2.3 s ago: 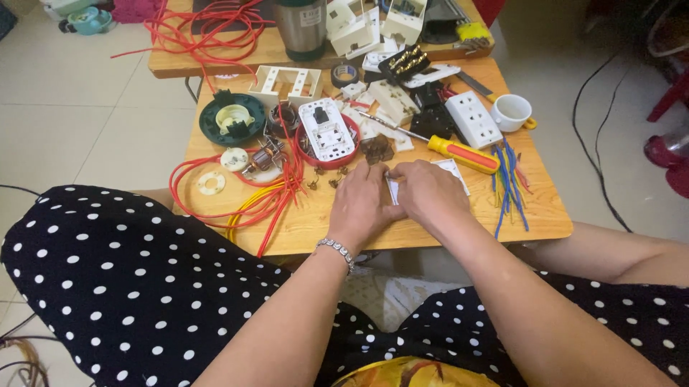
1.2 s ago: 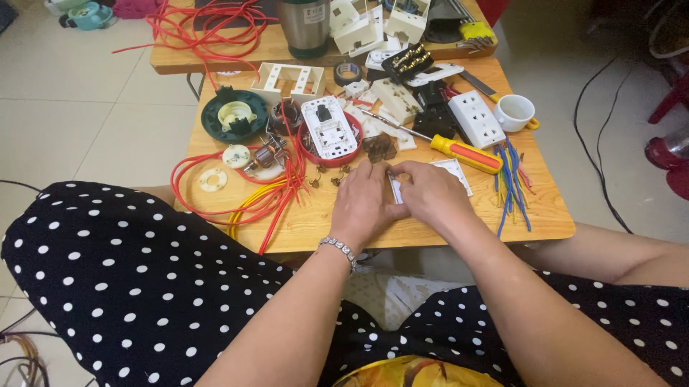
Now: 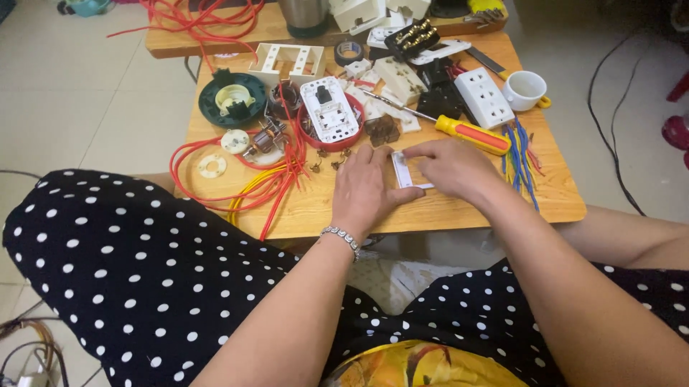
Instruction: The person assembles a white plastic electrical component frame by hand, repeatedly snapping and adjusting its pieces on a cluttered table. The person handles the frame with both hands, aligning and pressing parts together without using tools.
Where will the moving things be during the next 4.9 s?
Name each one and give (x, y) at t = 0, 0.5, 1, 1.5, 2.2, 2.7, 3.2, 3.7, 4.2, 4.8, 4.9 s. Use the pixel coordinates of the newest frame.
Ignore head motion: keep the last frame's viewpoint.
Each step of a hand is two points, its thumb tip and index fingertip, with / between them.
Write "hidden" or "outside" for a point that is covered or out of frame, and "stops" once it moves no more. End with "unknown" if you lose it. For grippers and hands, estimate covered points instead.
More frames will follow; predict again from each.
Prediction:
white rectangular plastic frame: (428, 168) (431, 164) (430, 165) (434, 166) (430, 161) (427, 159) (423, 154) stops
thin stick with cotton wad: (399, 156) (412, 163) (402, 180) (422, 179) (451, 177) (448, 177) (439, 174) (435, 170) (441, 168) (439, 165) hidden
left hand: (422, 192)/(388, 152) (421, 190)/(387, 147) (420, 191)/(388, 151) (424, 192)/(390, 152) (401, 186)/(402, 124) (404, 191)/(396, 133) (393, 179)/(395, 129) (390, 171)/(400, 139) (403, 191)/(403, 139) (402, 195)/(410, 141) (401, 196)/(407, 143)
right hand: (425, 164)/(405, 155) (441, 176)/(417, 165) (429, 186)/(405, 182) (422, 177)/(405, 175) (479, 199)/(454, 181) (472, 196)/(446, 181) (468, 191)/(444, 164) (454, 185)/(440, 173) (457, 189)/(445, 170) (458, 176)/(444, 172) (449, 182)/(435, 177)

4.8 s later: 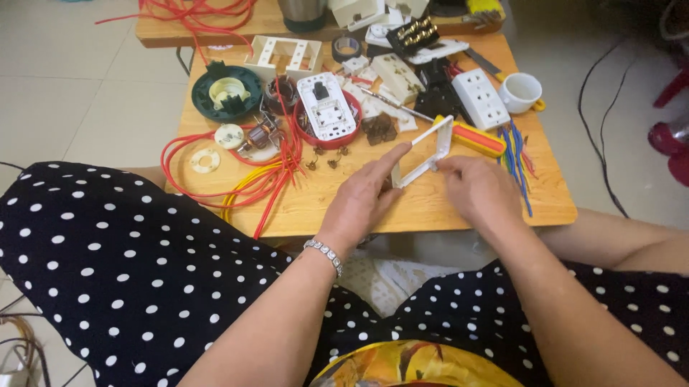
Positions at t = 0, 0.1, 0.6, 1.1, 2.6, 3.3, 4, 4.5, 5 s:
thin stick with cotton wad: (434, 164) hidden hidden hidden hidden hidden hidden (417, 175) (411, 178)
right hand: (452, 176)/(439, 171) (443, 182)/(430, 177) (449, 178)/(434, 173) (450, 175)/(436, 170) (439, 184)/(423, 179) (451, 180)/(434, 173) (448, 182)/(428, 175) (438, 186)/(422, 172) (431, 187)/(415, 177)

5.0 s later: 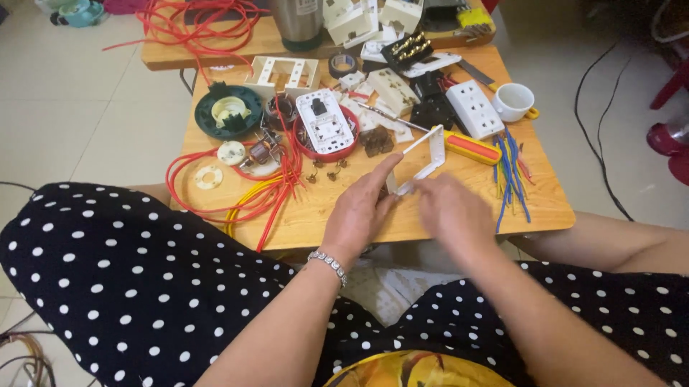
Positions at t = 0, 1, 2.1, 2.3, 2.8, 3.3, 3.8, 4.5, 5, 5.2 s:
white rectangular plastic frame: (416, 160) (416, 162) (419, 165) (420, 168) (423, 171) (424, 170) (429, 177) (401, 142) (394, 145) (400, 145)
thin stick with cotton wad: (408, 188) (421, 184) (412, 191) (403, 196) (403, 197) (403, 198) (400, 203) (414, 195) (406, 197) (408, 196)
left hand: (393, 199)/(396, 150) (396, 202)/(397, 154) (394, 203)/(403, 159) (392, 202)/(402, 159) (391, 205)/(402, 160) (392, 202)/(403, 159) (393, 203)/(406, 162) (364, 171)/(366, 140) (364, 174)/(360, 153) (362, 172)/(363, 159)
right hand: (428, 197)/(412, 187) (440, 198)/(424, 188) (431, 199)/(418, 194) (426, 202)/(410, 199) (431, 207)/(412, 202) (428, 207)/(408, 199) (424, 211)/(408, 208) (428, 217)/(419, 197) (419, 216)/(407, 197) (420, 215)/(409, 196)

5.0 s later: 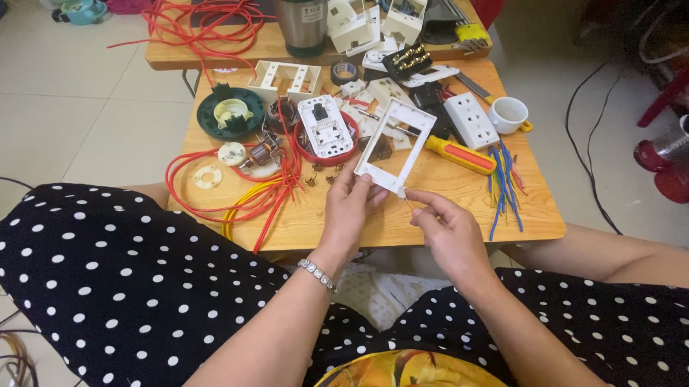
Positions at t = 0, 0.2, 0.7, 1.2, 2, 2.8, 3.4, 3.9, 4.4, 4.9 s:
white rectangular plastic frame: (395, 146) (401, 147) (401, 145) (397, 156) (409, 167) (411, 169) (405, 168) (410, 171) (404, 166) (395, 173)
thin stick with cotton wad: (406, 198) (407, 197) (414, 192) (430, 183) hidden hidden (383, 193) (391, 181) (400, 170) (408, 158)
left hand: (365, 174)/(361, 153) (362, 172)/(364, 160) (364, 172)/(368, 161) (394, 198)/(370, 162) (387, 201)/(381, 166) (388, 201)/(382, 168) (383, 200)/(377, 169) (389, 203)/(383, 168) (384, 200)/(375, 170) (393, 209)/(367, 167)
right hand: (418, 217)/(407, 198) (420, 216)/(409, 197) (426, 209)/(417, 190) (442, 201)/(433, 180) (408, 186)/(388, 169) (415, 173)/(396, 163) (403, 202)/(383, 196) (409, 185)/(395, 182) (405, 203)/(389, 203) (426, 173)/(415, 158)

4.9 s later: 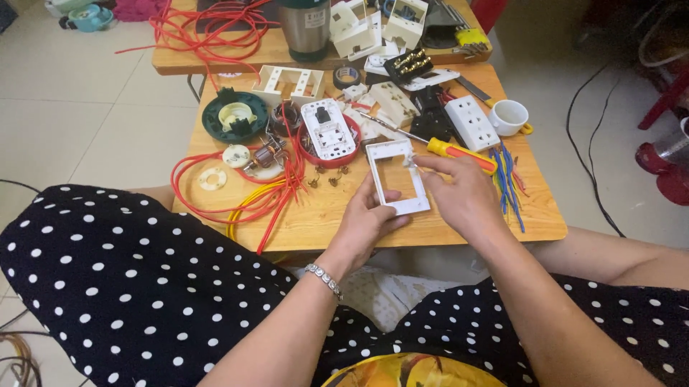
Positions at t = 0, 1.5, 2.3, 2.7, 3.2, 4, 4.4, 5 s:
white rectangular plastic frame: (397, 178) (396, 186) (399, 194) stops
thin stick with cotton wad: (410, 163) (379, 181) (381, 182) (392, 170) (393, 173) (389, 167) (378, 178) (385, 175)
left hand: (396, 213)/(370, 172) (384, 210)/(370, 160) (391, 214)/(373, 167) (397, 212)/(375, 165) (402, 207)/(376, 168) (397, 208)/(378, 161) (391, 215)/(383, 175) (394, 210)/(384, 173)
right hand: (429, 178)/(417, 163) (396, 192)/(374, 176) (399, 198)/(380, 183) (408, 190)/(393, 176) (404, 187)/(394, 171) (409, 184)/(394, 169) (396, 190)/(378, 178) (408, 192)/(390, 176)

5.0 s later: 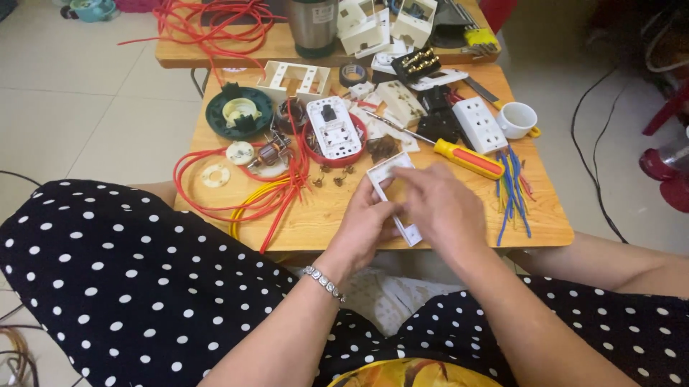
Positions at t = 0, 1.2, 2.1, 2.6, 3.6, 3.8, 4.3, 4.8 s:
thin stick with cotton wad: (390, 174) (414, 167) (410, 178) (405, 165) (378, 175) (382, 175) (381, 175) (376, 179)
left hand: (397, 209)/(387, 172) (412, 206)/(388, 161) (390, 196)/(371, 158) (391, 201)/(378, 155) (386, 196)/(369, 156) stops
right hand: (413, 192)/(394, 175) (428, 177)/(414, 167) (426, 192)/(413, 182) (424, 181)/(409, 171) (397, 188)/(378, 174) (401, 186)/(383, 173) (400, 188)/(385, 172) (391, 192)/(377, 184)

